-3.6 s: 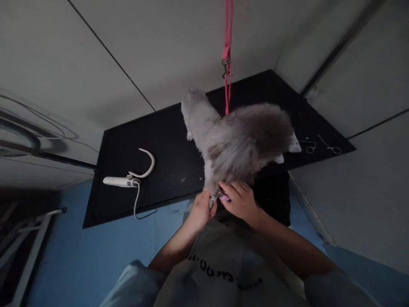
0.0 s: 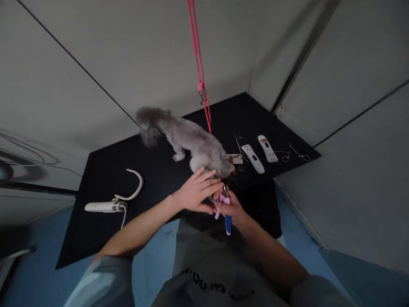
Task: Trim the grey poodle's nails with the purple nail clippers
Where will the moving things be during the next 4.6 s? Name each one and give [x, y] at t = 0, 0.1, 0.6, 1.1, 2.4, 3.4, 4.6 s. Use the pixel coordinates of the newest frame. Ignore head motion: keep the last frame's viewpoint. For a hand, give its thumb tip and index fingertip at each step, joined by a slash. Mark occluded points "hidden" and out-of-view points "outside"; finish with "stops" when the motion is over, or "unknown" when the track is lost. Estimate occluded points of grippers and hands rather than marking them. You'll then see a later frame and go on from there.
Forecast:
purple nail clippers: [224, 206] [227, 209] [237, 209] [241, 183] [228, 185] [228, 186] [226, 189]
left hand: [214, 214]/[219, 188] [215, 214]/[214, 194] [222, 189]/[226, 183] [219, 188]/[223, 182] [220, 183]/[221, 182] [221, 184]/[221, 181] [220, 185]/[219, 184]
right hand: [215, 211]/[216, 201] [219, 211]/[218, 203] [234, 196]/[232, 191] [231, 183]/[236, 173] [233, 186]/[228, 175] [234, 186]/[228, 177] [231, 188]/[224, 180]

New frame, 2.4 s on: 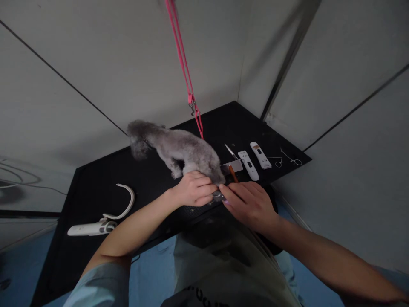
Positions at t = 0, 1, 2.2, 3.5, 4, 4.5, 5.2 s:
purple nail clippers: [222, 198] [222, 198] [221, 201] [225, 203] [219, 205] [220, 204] [224, 220]
left hand: [214, 195]/[215, 194] [215, 196]/[215, 193] [214, 198]/[213, 196] [213, 204]/[211, 205] [216, 202]/[210, 203] [218, 200]/[214, 201] [212, 192]/[215, 193]
right hand: [227, 198]/[221, 187] [228, 198]/[221, 188] [225, 199]/[218, 191] [216, 196]/[217, 191] [218, 203]/[215, 193] [219, 202]/[215, 191] [219, 206]/[216, 206]

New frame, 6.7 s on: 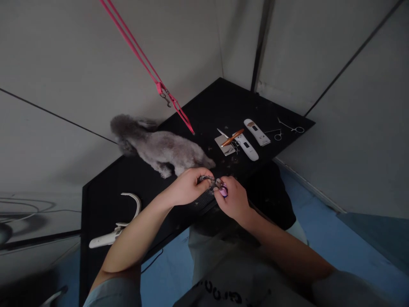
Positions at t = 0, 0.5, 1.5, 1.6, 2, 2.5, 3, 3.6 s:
purple nail clippers: [222, 188] [219, 187] [222, 182] [221, 181] [214, 182] stops
right hand: [218, 188]/[218, 183] [216, 185]/[216, 181] [219, 182]/[217, 175] [218, 181]/[216, 175] [216, 181]/[214, 174] [219, 179]/[216, 176] [216, 179]/[211, 171] [218, 181]/[210, 168]

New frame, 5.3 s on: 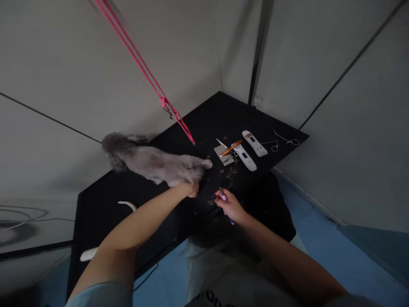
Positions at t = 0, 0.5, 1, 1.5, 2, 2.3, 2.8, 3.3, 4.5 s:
purple nail clippers: [225, 202] [225, 203] [222, 202] [223, 202] [218, 201] [218, 198] [217, 199] [218, 198] [208, 204]
left hand: [212, 189]/[208, 190] [207, 189]/[204, 196] [207, 206]/[208, 207] [209, 205]/[209, 207] [210, 200]/[209, 202] [210, 198]/[207, 202] [209, 200]/[207, 203] [208, 199]/[206, 202] [207, 179]/[206, 181]
right hand: [216, 200]/[217, 195] [216, 197]/[218, 191] [212, 201]/[213, 192] [213, 198]/[214, 192] [219, 198]/[214, 192] [221, 197]/[216, 190] [221, 197]/[217, 194] [222, 197]/[219, 194] [198, 191]/[195, 182]

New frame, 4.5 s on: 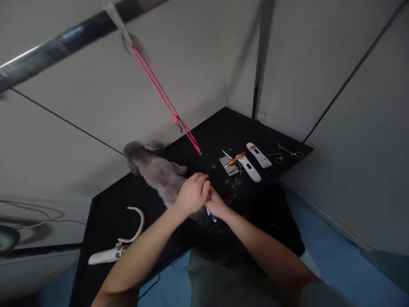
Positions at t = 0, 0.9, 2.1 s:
grey poodle: [161, 177] [153, 186] [150, 191]
purple nail clippers: [212, 213] [229, 220] [222, 203]
left hand: [210, 188]/[210, 189] [202, 211]/[202, 212] [206, 210]/[213, 211]
right hand: [202, 200]/[199, 191] [225, 205]/[222, 200] [212, 206]/[213, 200]

